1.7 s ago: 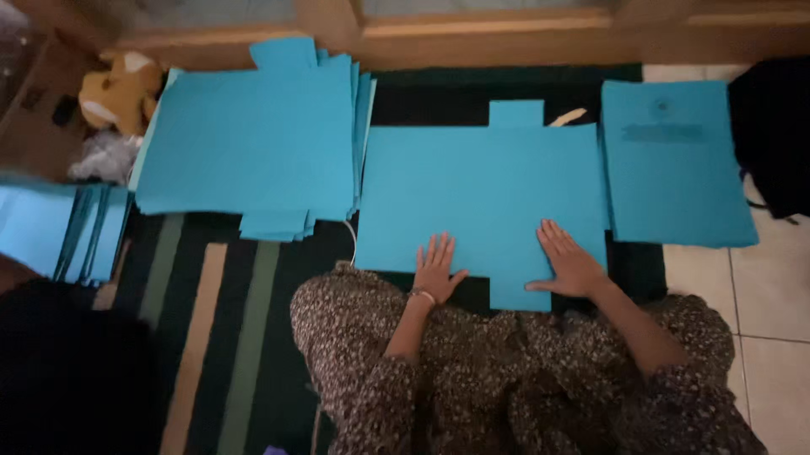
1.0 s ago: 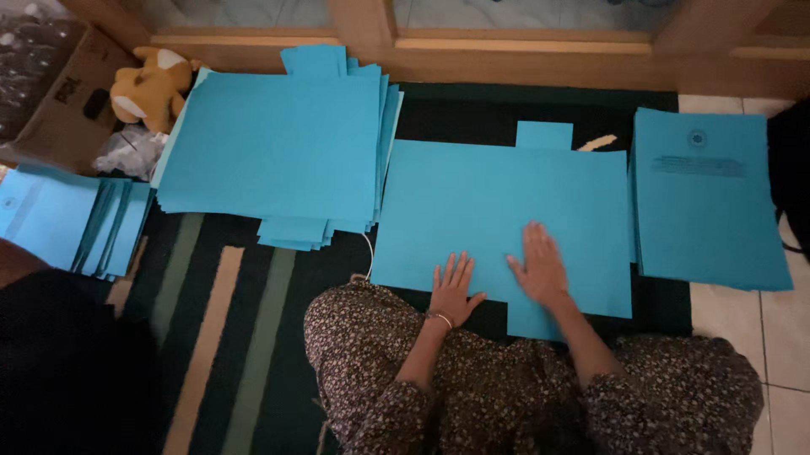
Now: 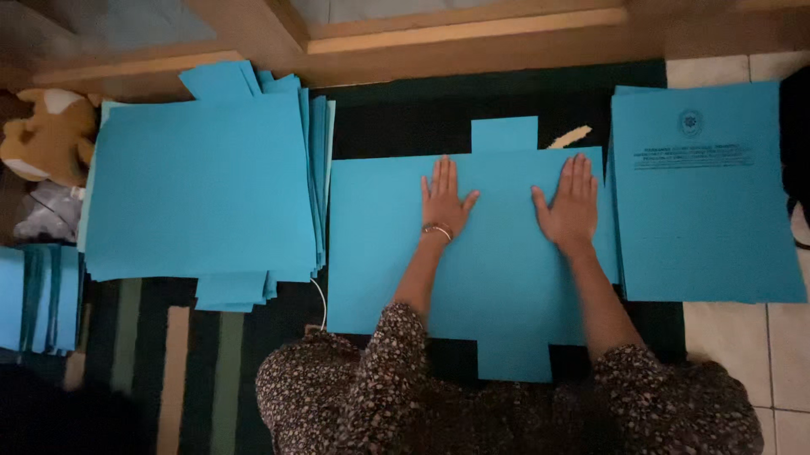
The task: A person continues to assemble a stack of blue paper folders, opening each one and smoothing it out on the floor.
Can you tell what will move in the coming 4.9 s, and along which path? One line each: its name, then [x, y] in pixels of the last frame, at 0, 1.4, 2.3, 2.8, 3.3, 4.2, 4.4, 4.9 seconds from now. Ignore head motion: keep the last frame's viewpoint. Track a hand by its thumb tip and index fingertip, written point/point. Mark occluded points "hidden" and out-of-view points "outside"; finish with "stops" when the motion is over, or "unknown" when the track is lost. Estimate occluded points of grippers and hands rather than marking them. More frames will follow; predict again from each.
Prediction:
blue paper folder: [471, 246] [489, 253] [321, 190] [216, 172] [201, 182] stops
blue paper folder: [702, 192] [702, 192] [702, 192] [702, 192] [702, 192] [666, 185] [619, 187] [511, 225]
left hand: [479, 190]/[453, 162] [444, 325]/[451, 303] [270, 309]/[244, 281] [240, 256]/[202, 245] [292, 252]/[236, 235] [448, 293]/[411, 259] [439, 298]/[412, 264] [425, 312]/[405, 276]
right hand: [533, 185]/[569, 159] [630, 318]/[651, 292] [451, 244]/[465, 217] [318, 207]/[330, 183] [462, 215]/[466, 206] [576, 274]/[620, 252] [558, 282]/[572, 260] [443, 320]/[456, 301]

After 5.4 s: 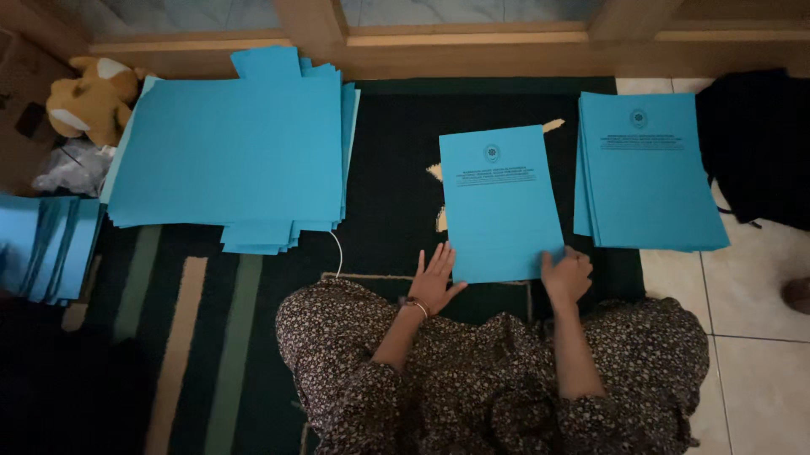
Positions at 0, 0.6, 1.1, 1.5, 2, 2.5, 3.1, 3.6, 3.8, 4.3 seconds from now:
blue paper folder: [501, 205] [491, 205] [453, 209] stops
left hand: [467, 283]/[456, 250] [431, 189]/[432, 181] [373, 206]/[342, 180] [481, 253]/[456, 217] [467, 167]/[446, 146] [465, 236]/[450, 211] [470, 231]/[457, 206] [470, 168]/[453, 149] [472, 192]/[449, 172] [459, 247]/[439, 224]
right hand: [546, 255]/[568, 249] [481, 254]/[483, 216] [494, 240]/[497, 225] [524, 224]/[535, 203] [520, 221]/[529, 201] [522, 227]/[531, 206] [522, 228]/[532, 208] [521, 231]/[530, 208] [523, 231]/[530, 210] [501, 227]/[507, 205]

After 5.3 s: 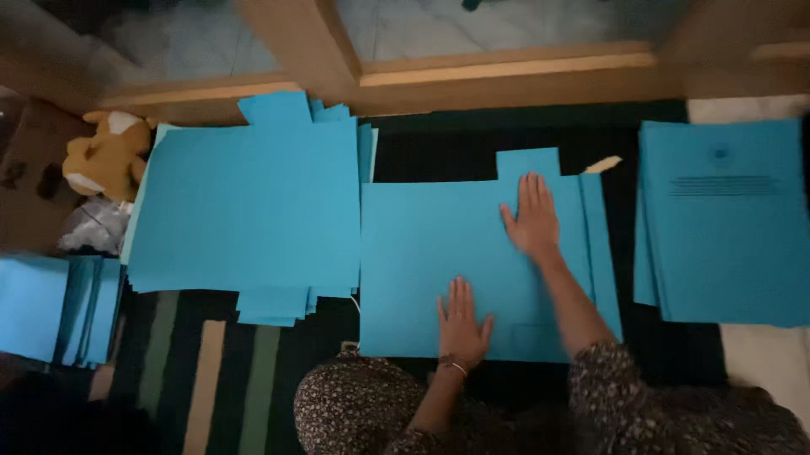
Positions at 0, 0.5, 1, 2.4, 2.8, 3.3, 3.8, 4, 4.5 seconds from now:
blue paper folder: [483, 270] [495, 276] [500, 273] [499, 269] stops
left hand: [492, 314]/[469, 282] [493, 320]/[468, 287] [493, 316]/[467, 284] [494, 316]/[470, 285] [494, 317]/[471, 284] [512, 348]/[484, 294] [517, 380]/[487, 311] [516, 382]/[486, 314] [572, 379]/[541, 328]
right hand: [499, 204]/[521, 179] [548, 253]/[589, 231] [564, 204]/[599, 175] [570, 207]/[593, 179] [583, 297]/[601, 265] [588, 356]/[614, 296] [497, 359]/[505, 315] [519, 321]/[540, 286] [598, 304]/[620, 272]

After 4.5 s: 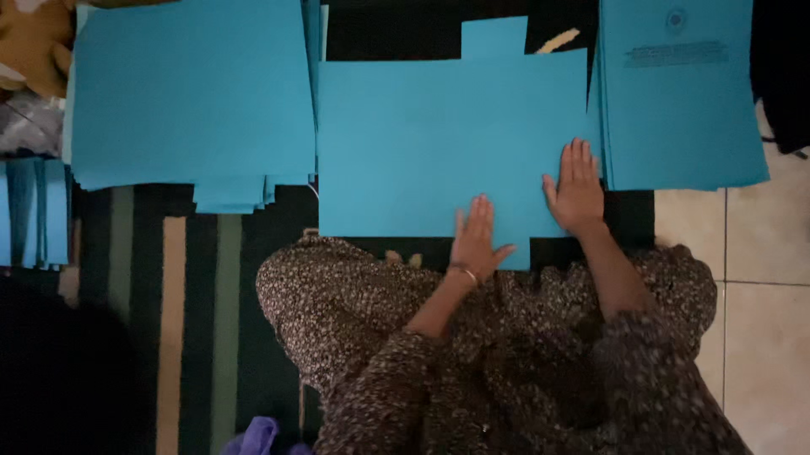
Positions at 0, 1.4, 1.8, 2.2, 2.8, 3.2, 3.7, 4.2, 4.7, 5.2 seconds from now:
blue paper folder: [453, 147] [460, 152] [450, 162] [447, 152] [458, 133] [463, 133] [460, 145] [449, 158] [448, 164] [496, 140]
left hand: [517, 246]/[492, 204] [452, 193]/[439, 167] [448, 231]/[427, 198] [447, 230]/[425, 199] [452, 225]/[426, 198] [463, 121]/[444, 91] [467, 133]/[444, 105] [452, 226]/[429, 193] [444, 244]/[422, 210] [433, 210]/[452, 194]
right hand: [544, 176]/[567, 144] [532, 181]/[558, 151] [495, 206]/[520, 174] [465, 187]/[480, 152] [525, 71]/[561, 50] [526, 68]/[561, 48] [524, 107]/[553, 82] [534, 184]/[574, 165] [577, 190]/[591, 177] [629, 208]/[648, 194]

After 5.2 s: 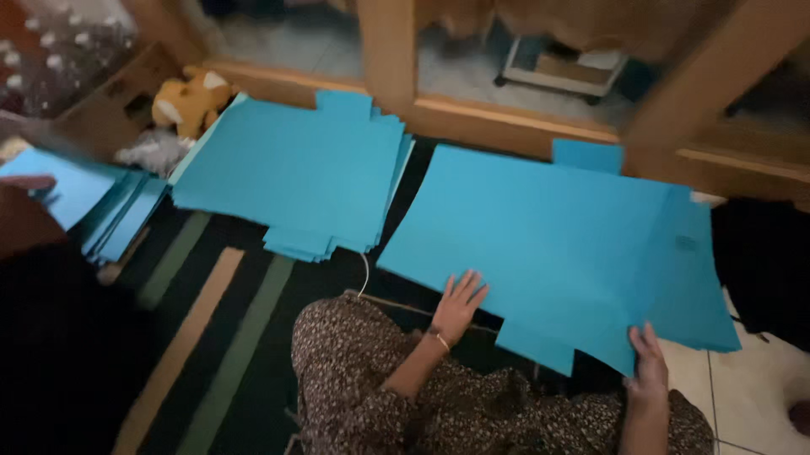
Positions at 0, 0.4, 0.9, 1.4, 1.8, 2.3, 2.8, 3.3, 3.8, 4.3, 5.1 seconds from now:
blue paper folder: [538, 246] [499, 188] [320, 162] [304, 167] stops
blue paper folder: [694, 278] [694, 278] [694, 278] [694, 278] [694, 278] [639, 261] [607, 264] [530, 266] [528, 267] [524, 250] [476, 253]
left hand: [468, 297]/[490, 285] [422, 245]/[443, 230] [289, 226]/[295, 198] [324, 227]/[303, 213] [444, 263]/[422, 241] [474, 294]/[455, 267] [450, 291]/[444, 275] [465, 303]/[456, 275] [492, 328]/[483, 292] [500, 230]/[491, 230] [387, 243]/[389, 217]
right hand: [635, 328]/[648, 325] [579, 279]/[587, 257] [401, 211]/[411, 200] [419, 208]/[417, 207] [563, 281]/[569, 275] [584, 300]/[605, 281] [558, 295]/[565, 307] [541, 294]/[549, 284] [566, 312]/[587, 313] [559, 280]/[567, 260] [537, 281]/[541, 275]

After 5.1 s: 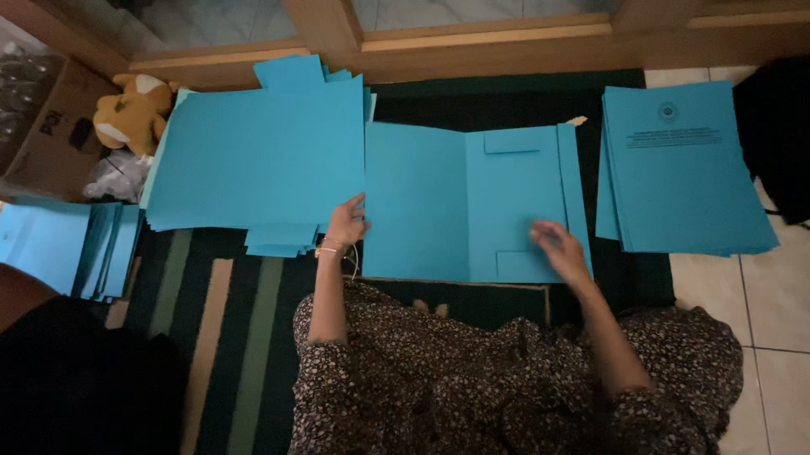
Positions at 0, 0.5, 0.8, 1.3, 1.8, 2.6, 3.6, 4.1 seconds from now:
blue paper folder: [468, 205] [471, 212] [473, 227] [469, 229] [476, 211] [470, 234] [474, 208] [476, 215]
left hand: [366, 223]/[362, 194] [487, 251]/[467, 214] [492, 194]/[475, 173] [484, 176]/[470, 155] [489, 281]/[475, 252] [482, 158]/[472, 138] [482, 297]/[471, 268] [467, 249]/[445, 221]
right hand: [528, 234]/[533, 224] [538, 223]/[560, 202] [539, 223]/[560, 202] [539, 225]/[560, 201] [540, 228]/[561, 205] [541, 227]/[562, 203] [533, 242]/[554, 218] [515, 231]/[525, 204]

